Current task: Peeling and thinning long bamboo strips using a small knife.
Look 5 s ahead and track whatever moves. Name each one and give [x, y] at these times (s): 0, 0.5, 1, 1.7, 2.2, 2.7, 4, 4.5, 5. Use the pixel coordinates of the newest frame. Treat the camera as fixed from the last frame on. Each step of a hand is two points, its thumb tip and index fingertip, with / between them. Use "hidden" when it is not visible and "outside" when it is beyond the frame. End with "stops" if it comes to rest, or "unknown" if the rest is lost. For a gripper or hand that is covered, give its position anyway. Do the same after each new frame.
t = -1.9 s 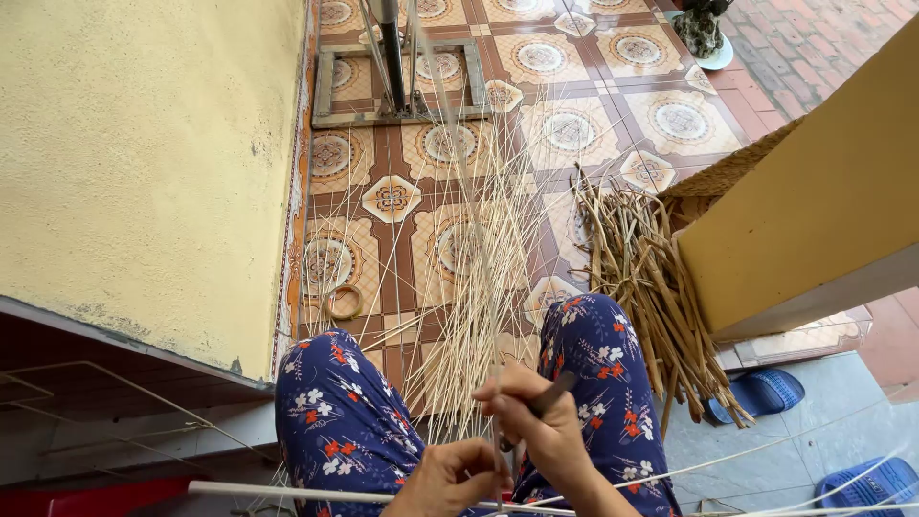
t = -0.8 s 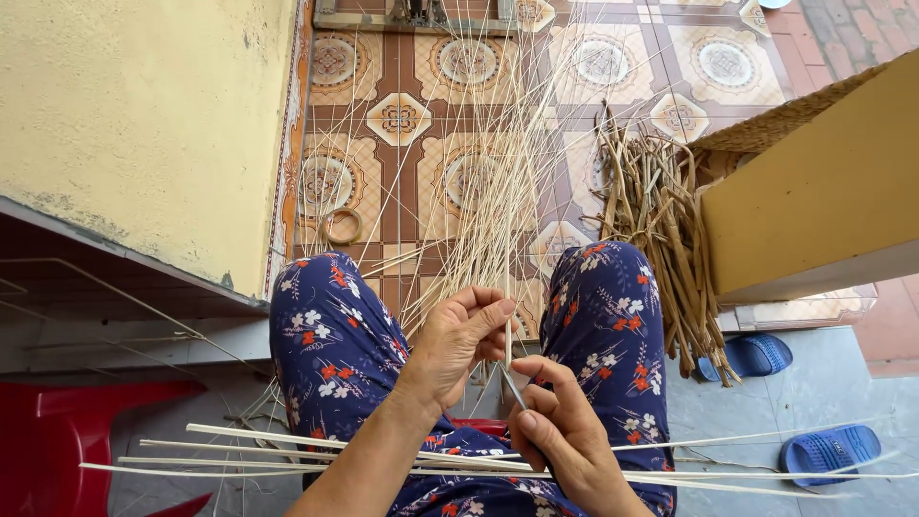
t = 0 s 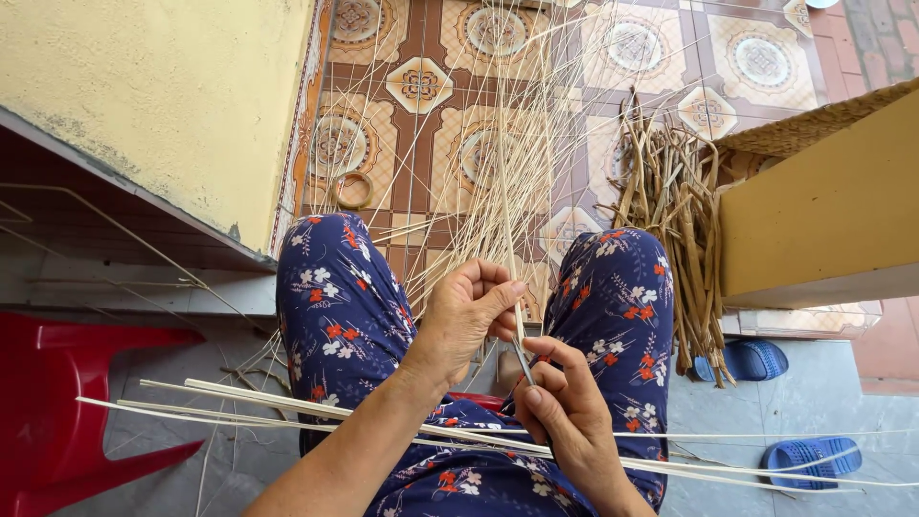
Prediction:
small knife with black handle: [531, 385] [534, 381] [526, 377] [509, 369] [529, 349] [497, 362] [500, 354] [525, 330] [496, 355]
long pale bamboo strip: [511, 258] [505, 257] [502, 265] [526, 266] [543, 292] [526, 280] [528, 286] [525, 311] [510, 315]
left hand: [519, 284]/[513, 283] [518, 293]/[512, 291] [510, 299]/[507, 298] [492, 362]/[494, 377] [456, 443]/[446, 458] [467, 380]/[478, 401] [440, 404]/[449, 426] unknown
right hand: [530, 387]/[529, 342] [532, 383]/[529, 350] [526, 376]/[525, 348] [504, 373]/[504, 337] [526, 353]/[518, 325] [496, 370]/[487, 335] [497, 359]/[488, 329] [524, 335]/[516, 306] [496, 361]/[489, 327]

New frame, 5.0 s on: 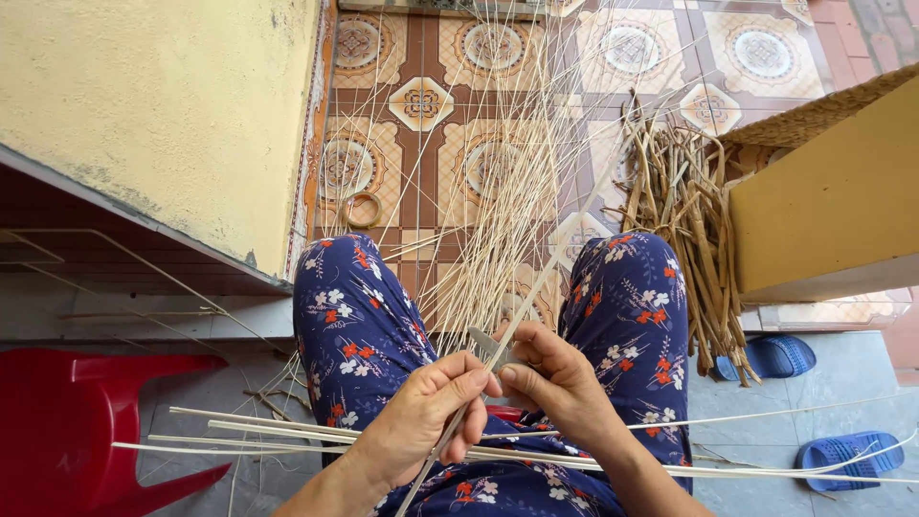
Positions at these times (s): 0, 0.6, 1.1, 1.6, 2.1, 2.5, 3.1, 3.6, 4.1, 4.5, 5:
small knife with black handle: [505, 363] [530, 338] [505, 362] [545, 325] [514, 348] [536, 328] [587, 284] [575, 300] [630, 285] [650, 287] [626, 334]
long pale bamboo strip: [515, 323] [522, 327] [510, 333] [512, 355] [491, 363] [501, 360] [490, 373] [501, 367] [492, 370] [483, 387] [385, 347]
left hand: [477, 373]/[491, 392] [398, 479]/[404, 498] [479, 369]/[491, 391] [440, 455]/[444, 479] [478, 375]/[498, 388] [469, 406]/[482, 422] [414, 467]/[423, 481] [461, 425]/[479, 430] [422, 436]/[438, 451] [383, 466]/[396, 480] [373, 359]/[395, 368]
right hand: [506, 369]/[497, 336] [526, 345]/[515, 320] [503, 371]/[496, 342] [540, 330]/[532, 311] [515, 356]/[507, 331] [535, 332]/[526, 310] [582, 286]/[576, 266] [573, 302]/[567, 278] [622, 273]/[619, 251] [641, 263]/[641, 243] [619, 272]/[611, 253]

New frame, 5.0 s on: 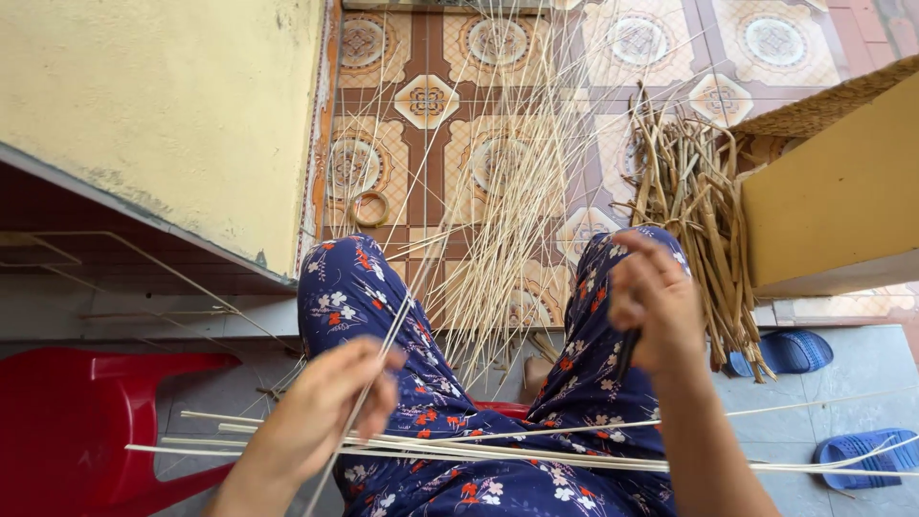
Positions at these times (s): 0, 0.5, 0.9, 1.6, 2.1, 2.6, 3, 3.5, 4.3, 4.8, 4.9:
small knife with black handle: [630, 330] [484, 377] [517, 356] [529, 356] [535, 334] [642, 223] [585, 272] [551, 348] [598, 418] [565, 430] [565, 424]
long pale bamboo strip: [388, 345] [520, 200] [466, 328] [455, 340] [469, 353] [453, 306] [471, 280] [509, 292] [516, 290] stops
left hand: [376, 357]/[398, 366] [528, 130]/[546, 128] [519, 161]/[520, 149] [470, 314]/[471, 315] [486, 326]/[484, 323] [445, 315]/[452, 303] [469, 269]/[475, 250] [515, 236]/[520, 221] [524, 323]/[532, 303] [540, 329]/[541, 296] [542, 330]/[541, 295]
right hand: [622, 268]/[615, 249] [444, 371]/[440, 368] [487, 305]/[479, 309] [498, 288]/[491, 297] [521, 273]/[516, 273] [657, 134]/[640, 128] [569, 204]/[558, 209] [521, 288]/[511, 294] [597, 387]/[564, 357] [562, 437]/[559, 372] [564, 433]/[557, 373]

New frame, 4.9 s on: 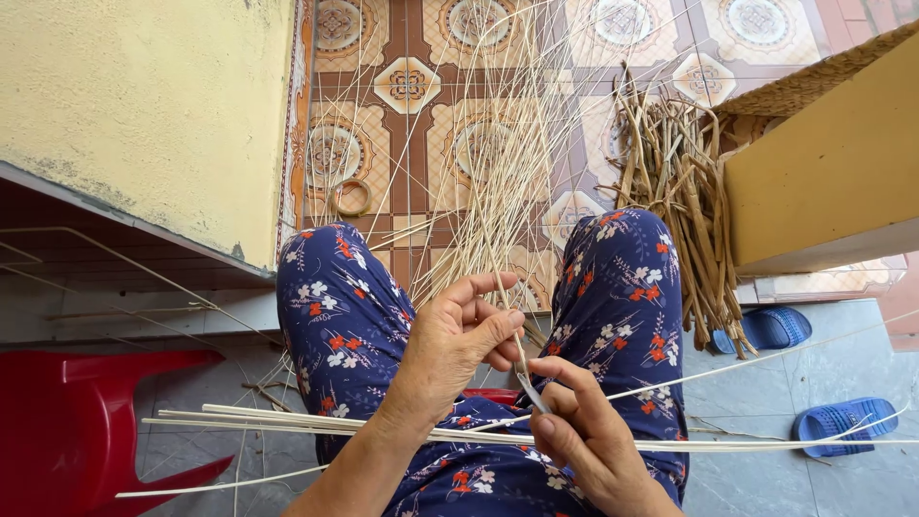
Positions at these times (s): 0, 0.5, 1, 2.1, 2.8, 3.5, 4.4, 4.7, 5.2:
small knife with black handle: [543, 411] [550, 403] [558, 422] [555, 419] [548, 426] [545, 415] [530, 411] [527, 391] [507, 375]
long pale bamboo strip: [494, 273] [493, 263] [506, 280] [513, 259] [509, 260] [502, 262] [504, 276] [505, 268] [501, 258]
left hand: [517, 317]/[516, 281] [523, 319]/[519, 279] [519, 325]/[528, 292] [531, 354]/[541, 315] [522, 343]/[532, 332] [524, 346]/[533, 339] [512, 339]/[518, 349] [511, 341]/[522, 346] [491, 368]/[495, 345]
right hand: [542, 419]/[535, 359] [545, 410]/[539, 358] [559, 425]/[546, 358] [559, 414]/[543, 377] [550, 420]/[531, 375] [547, 412]/[538, 379] [532, 415]/[530, 380] [531, 397]/[529, 370] [508, 381]/[505, 352]

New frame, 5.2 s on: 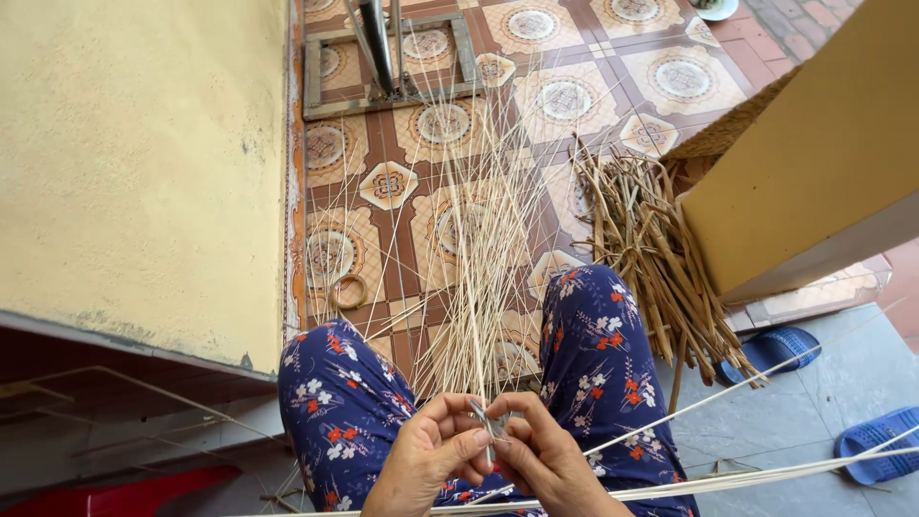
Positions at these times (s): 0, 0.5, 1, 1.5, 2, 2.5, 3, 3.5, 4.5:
small knife with black handle: [497, 435] [494, 442] [497, 452] [507, 461] [493, 434] [491, 437] [510, 437] [492, 432] [505, 403]
long pale bamboo strip: [474, 323] [474, 320] [477, 328] [471, 333] [478, 342] [471, 340] [485, 346] [472, 362] [479, 370]
left hand: [479, 431]/[483, 407] [478, 438]/[480, 392] [480, 445]/[486, 385] [481, 469]/[486, 392] [467, 439]/[478, 454] [474, 450]/[474, 457] outside [463, 438]/[470, 455] outside
right hand: [498, 441]/[492, 413] [496, 449]/[477, 414] [498, 449]/[477, 419] [496, 441]/[482, 422] [489, 436]/[476, 403] [487, 434]/[472, 401] [492, 414]/[480, 386] [477, 427]/[468, 393] [484, 378]/[477, 354]

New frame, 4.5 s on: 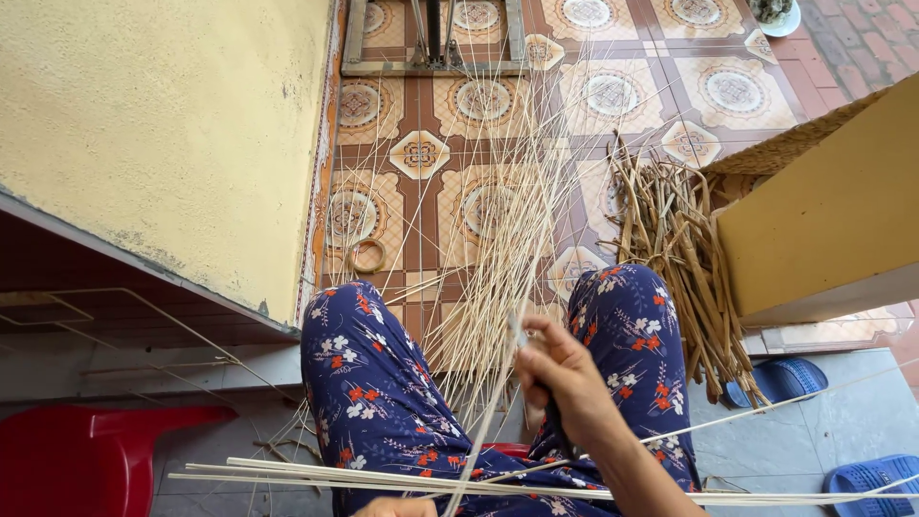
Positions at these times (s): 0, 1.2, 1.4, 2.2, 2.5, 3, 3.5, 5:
small knife with black handle: [540, 381] [563, 368] [551, 366] [561, 368] [556, 368] [565, 381] [586, 368] [606, 338]
long pale bamboo strip: [513, 345] [512, 375] [502, 392] [511, 381] [508, 384] [522, 375] [517, 396] [522, 392]
left hand: [402, 503]/[429, 516] [433, 494]/[426, 496] unknown
right hand: [523, 353]/[516, 328] [549, 340]/[543, 313] [539, 348]/[532, 321] [549, 348]/[542, 320] [542, 352]/[536, 325] [551, 358]/[546, 329] [571, 343]/[568, 314] [597, 310]/[596, 284]

